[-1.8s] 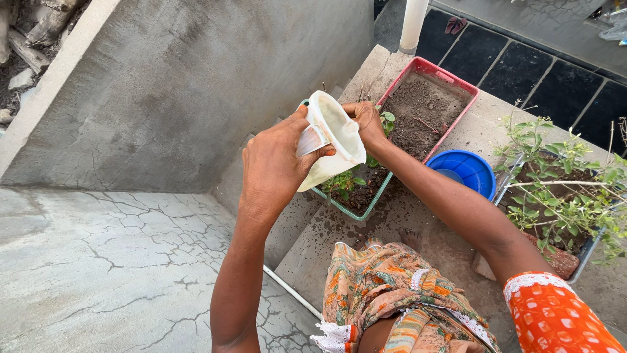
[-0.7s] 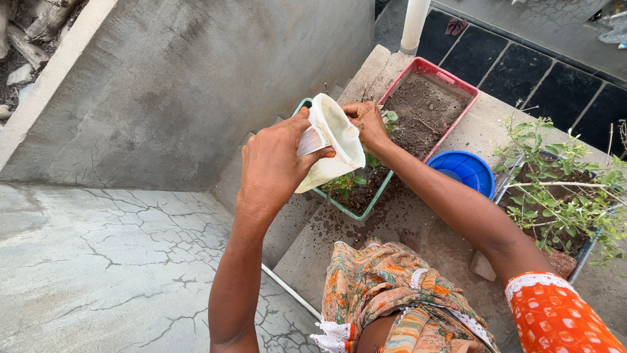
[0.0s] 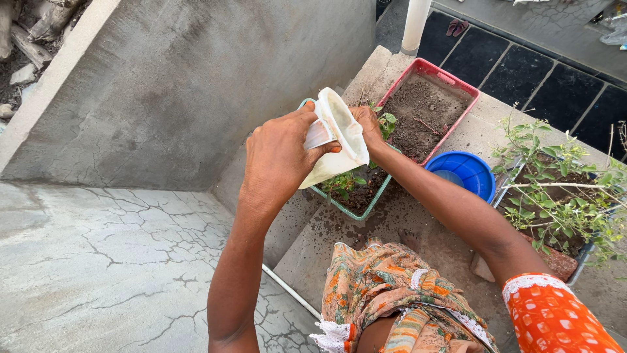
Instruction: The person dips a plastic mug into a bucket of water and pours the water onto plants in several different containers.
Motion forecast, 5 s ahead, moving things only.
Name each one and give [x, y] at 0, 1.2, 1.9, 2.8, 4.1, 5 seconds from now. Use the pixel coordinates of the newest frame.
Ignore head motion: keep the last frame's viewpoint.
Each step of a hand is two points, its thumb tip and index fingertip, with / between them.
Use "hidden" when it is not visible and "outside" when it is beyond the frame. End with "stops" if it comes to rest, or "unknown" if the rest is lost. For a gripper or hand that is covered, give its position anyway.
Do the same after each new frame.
white plastic mug: [334, 139] [331, 140] [335, 141] [346, 136] [357, 113] [351, 113]
left hand: [342, 151]/[316, 108] [339, 152]/[321, 121] [345, 152]/[323, 113] [355, 148]/[336, 110] [356, 128]/[345, 109] [351, 129]/[346, 112]
right hand: [338, 117]/[331, 125] [335, 124]/[332, 119] [338, 121]/[334, 122] [346, 116]/[342, 115] [359, 110]/[354, 105] [362, 105]/[358, 112]

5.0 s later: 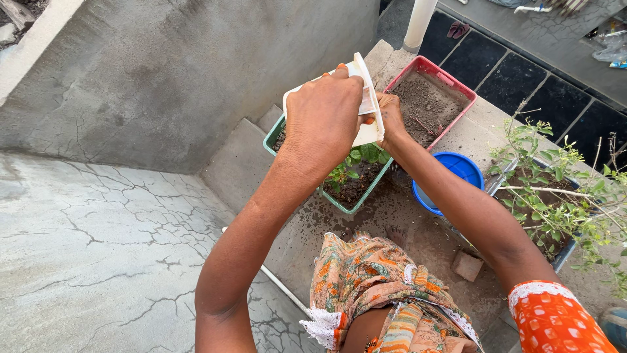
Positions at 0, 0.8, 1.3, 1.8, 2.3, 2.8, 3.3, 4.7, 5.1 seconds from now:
white plastic mug: [353, 101] [334, 96] [334, 94] [333, 95] [351, 113] [369, 132] [373, 148] [445, 211] [466, 224]
left hand: [352, 117]/[348, 100] [355, 124]/[355, 97] [358, 127]/[362, 95] [355, 127]/[360, 98] [350, 140]/[339, 121] [365, 159]/[348, 137] [368, 178]/[347, 165] [434, 233]/[424, 207] [456, 245]/[442, 220]
right hand: [362, 95]/[357, 103] [365, 97]/[363, 104] [386, 89]/[360, 93] [371, 91]/[358, 93] [366, 99]/[363, 92] [380, 109]/[378, 98] [393, 115]/[391, 93] [450, 206]/[447, 192] [463, 229]/[457, 218]

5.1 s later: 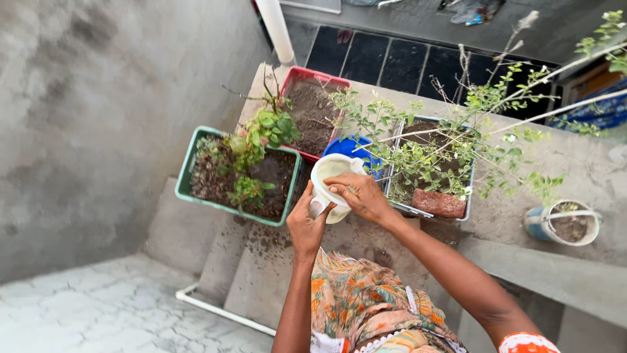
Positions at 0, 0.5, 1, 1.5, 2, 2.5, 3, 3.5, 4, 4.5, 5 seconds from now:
white plastic mug: [336, 183] [315, 202] [297, 200] [331, 178] [340, 177] [331, 190] [321, 209] [319, 216] [316, 221] [319, 231] [314, 221]
blue plastic bucket: [355, 159] [355, 159] [355, 159] [355, 159] [333, 163] [325, 181] [315, 206] [312, 214] [319, 215] stops
left hand: [334, 204]/[317, 189] [310, 220]/[294, 204] [291, 215]/[282, 204] [320, 197]/[315, 189] [327, 194]/[321, 193] [319, 214]/[316, 209] [306, 235]/[302, 227] [301, 227]/[291, 220] [317, 231]/[316, 229] [317, 236]/[315, 233] [312, 231]/[310, 226]
right hand: [333, 189]/[329, 182] [309, 224]/[307, 215] [304, 221]/[293, 210] [332, 193]/[327, 189] [341, 188]/[337, 185] [333, 202]/[329, 199] [325, 222]/[320, 219] [322, 222]/[319, 221] [321, 228]/[318, 221] stops

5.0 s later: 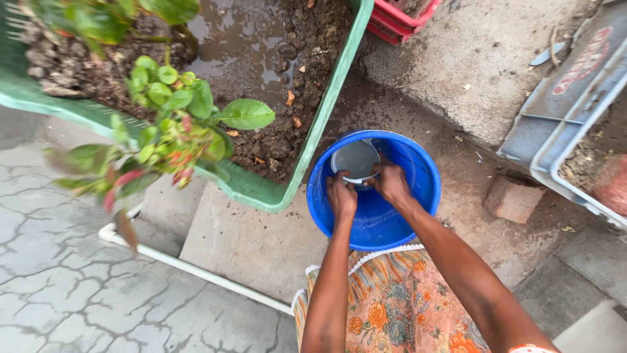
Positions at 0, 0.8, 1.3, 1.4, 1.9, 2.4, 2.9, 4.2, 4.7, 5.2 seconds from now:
white plastic mug: [355, 163] outside hidden hidden hidden hidden hidden hidden hidden hidden
left hand: [350, 184]/[346, 173] outside unknown
right hand: [366, 185]/[368, 173] outside unknown

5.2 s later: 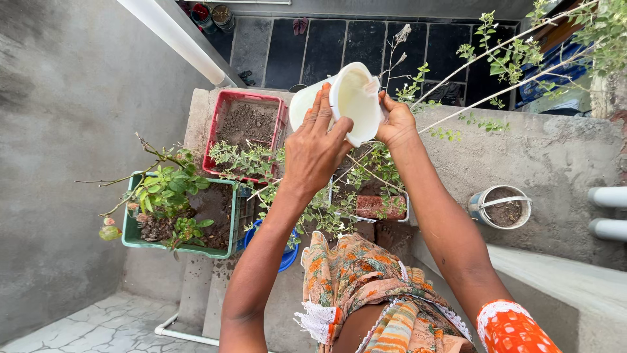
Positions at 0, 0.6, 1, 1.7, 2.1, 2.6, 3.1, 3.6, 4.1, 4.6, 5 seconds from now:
white plastic mug: [343, 105] [378, 86] [400, 82] [383, 70] [362, 70] [347, 96] [328, 135] [327, 148] [333, 162] [337, 180] [334, 187]
left hand: [353, 141]/[345, 125] [388, 120]/[382, 105] [409, 116]/[406, 98] [394, 101]/[390, 84] [374, 104]/[369, 87] [362, 127]/[355, 113] [346, 166]/[337, 153] [341, 182]/[336, 167] [348, 195]/[339, 181] [345, 213]/[343, 203] [343, 219]/[338, 209]
right hand: [387, 94]/[382, 94] [413, 80]/[409, 80] [430, 76]/[419, 72] [414, 56]/[403, 55] [396, 53]/[390, 54] [382, 76]/[377, 76] [373, 107]/[367, 107] [376, 118]/[370, 117] [383, 129]/[374, 126] [386, 147]/[373, 144] [387, 153]/[374, 149]

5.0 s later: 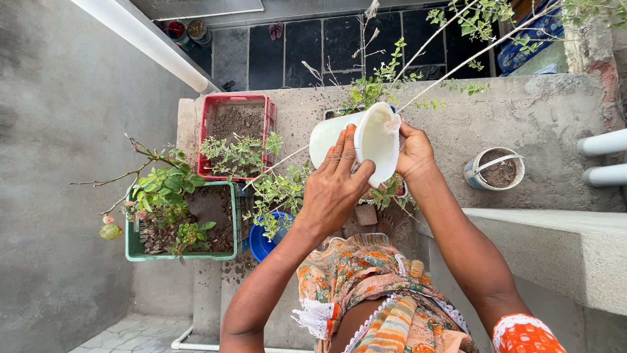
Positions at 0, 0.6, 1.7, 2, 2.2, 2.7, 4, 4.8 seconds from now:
white plastic mug: [360, 144] [351, 152] [326, 137] [339, 129] [349, 124] [366, 114] [362, 87] [359, 98]
left hand: [371, 176]/[365, 165] [361, 186]/[357, 175] [346, 169]/[336, 156] [357, 159]/[351, 149] [367, 155]/[362, 143] [374, 143]/[379, 132] [374, 113]/[374, 101] [371, 123]/[373, 111]
right hand: [402, 119]/[388, 116] [395, 120]/[381, 118] [364, 98]/[353, 99] [378, 93]/[370, 95] [389, 91]/[382, 92] [403, 86]/[396, 86] [393, 66]/[388, 67] [387, 77]/[382, 77]

